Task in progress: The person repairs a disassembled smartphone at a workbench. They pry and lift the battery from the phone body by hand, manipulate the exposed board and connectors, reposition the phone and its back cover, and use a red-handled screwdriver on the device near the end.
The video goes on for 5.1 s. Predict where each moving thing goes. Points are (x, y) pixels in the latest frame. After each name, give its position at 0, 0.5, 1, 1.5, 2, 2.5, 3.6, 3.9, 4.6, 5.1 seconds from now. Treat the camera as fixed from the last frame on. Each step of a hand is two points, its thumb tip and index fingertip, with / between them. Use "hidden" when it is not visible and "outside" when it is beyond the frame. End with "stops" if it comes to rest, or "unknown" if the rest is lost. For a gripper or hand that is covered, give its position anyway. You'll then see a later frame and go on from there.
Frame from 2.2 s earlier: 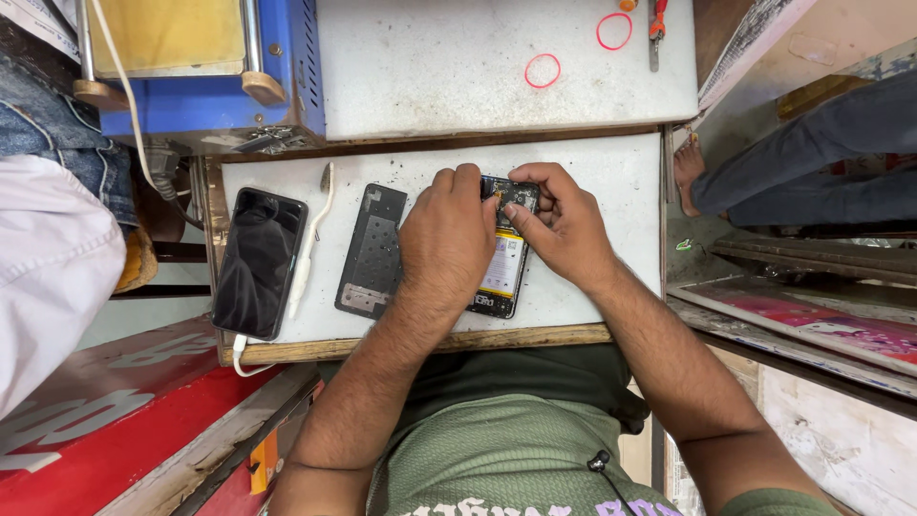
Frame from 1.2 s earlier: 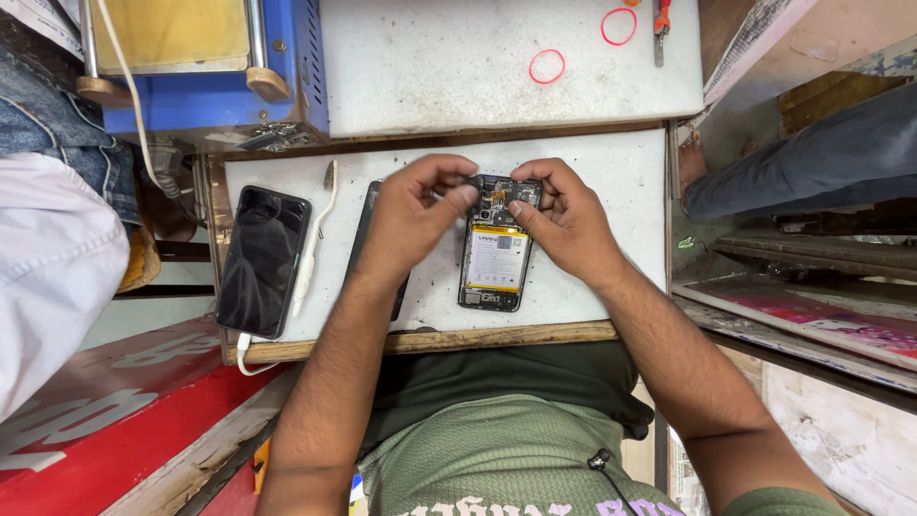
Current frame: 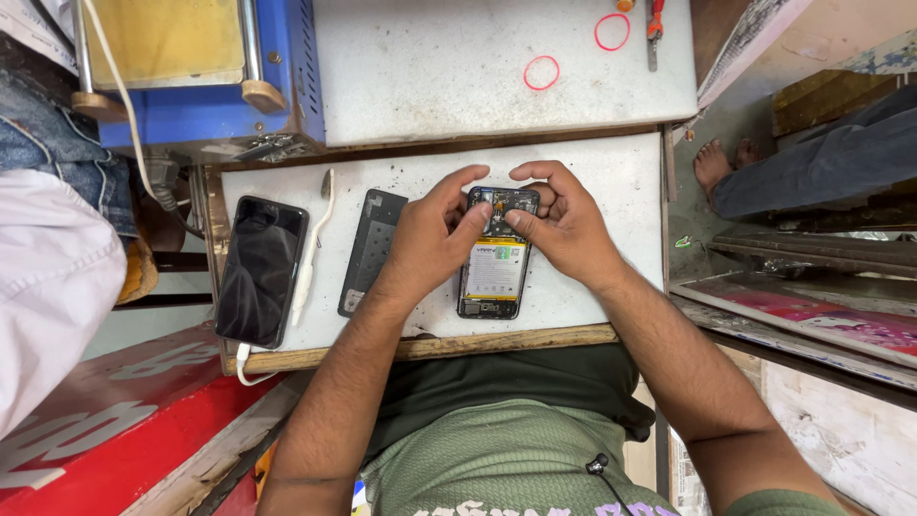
opened smartphone with exposed battery: (497, 252) (509, 242) (516, 247) (519, 249) (529, 253) (508, 242) (523, 235) stops
left hand: (488, 213)/(487, 178) (484, 205)/(481, 185) (492, 215)/(497, 188) (494, 217)/(496, 190) (497, 225)/(498, 205) (481, 238)/(463, 217) (384, 239)/(358, 213) (414, 269)/(408, 247) (461, 284)/(468, 258) (468, 284)/(469, 257)
right hand: (509, 216)/(513, 177) (517, 207)/(502, 200) (519, 208)/(506, 207) (518, 207)/(504, 206) (518, 208)/(506, 211) (503, 283)/(480, 218) (499, 265)/(477, 222) (486, 262)/(477, 227) (496, 256)/(478, 227) (488, 252)/(475, 224)

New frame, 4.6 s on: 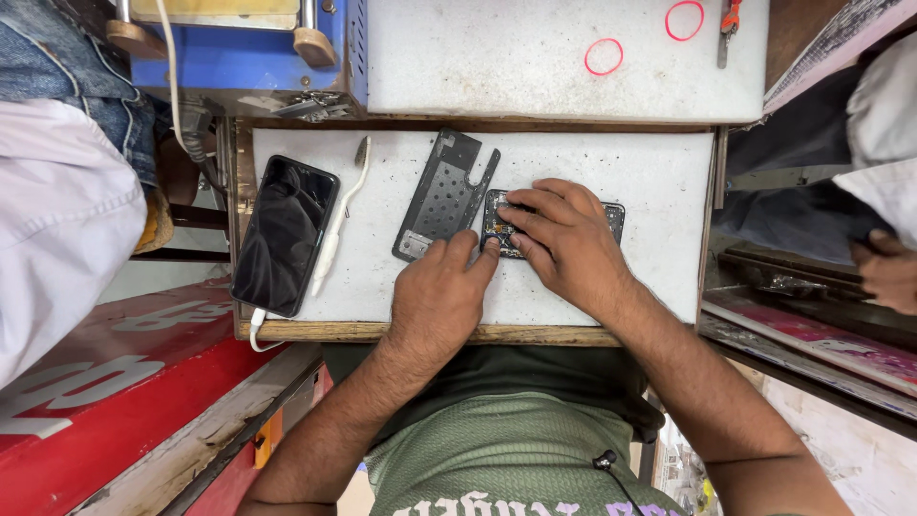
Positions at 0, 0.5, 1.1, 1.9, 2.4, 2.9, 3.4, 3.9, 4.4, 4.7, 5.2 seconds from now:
red-handled screwdriver: (731, 16) (731, 16) (731, 16) outside (403, 129) (442, 147) (439, 152) (457, 161) (474, 176) hidden hidden
left hand: (479, 271)/(490, 244) (486, 271)/(490, 243) (506, 188)/(511, 166) (703, 29)/outside (432, 148)/(414, 110) (458, 170)/(419, 107) (458, 171)/(410, 108) (478, 184)/(432, 119) (492, 190)/(473, 142) (500, 206)/(533, 180) (495, 196)/(524, 164)
right hand: (517, 246)/(502, 214) (510, 240)/(500, 211) (506, 247)/(503, 224) (496, 243)/(498, 222) (501, 241)/(497, 218) (506, 241)/(502, 220) (501, 243)/(498, 221) (502, 242)/(497, 220) (503, 240)/(498, 217) stops

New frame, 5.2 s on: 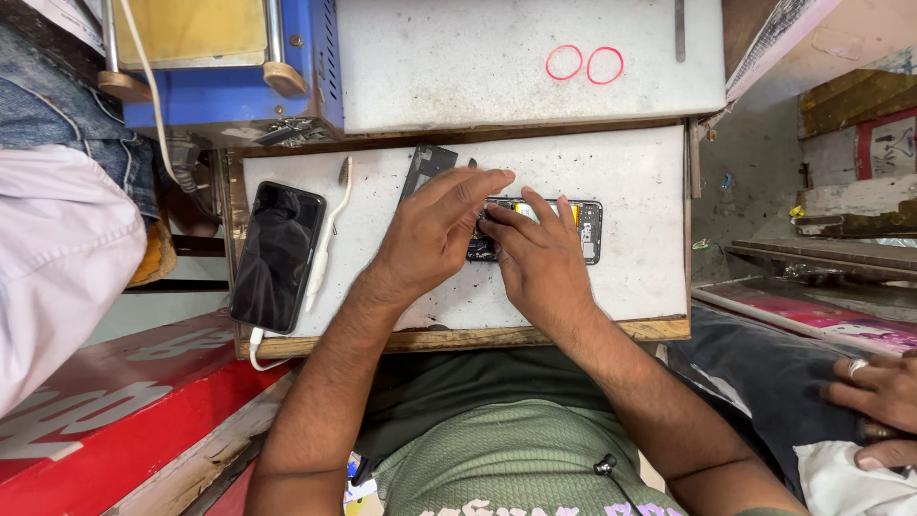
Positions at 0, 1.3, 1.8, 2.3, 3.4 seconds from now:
left hand: (482, 205)/(504, 171) (485, 190)/(501, 154) (485, 190)/(500, 153) (491, 189)/(510, 153) (485, 186)/(504, 146)

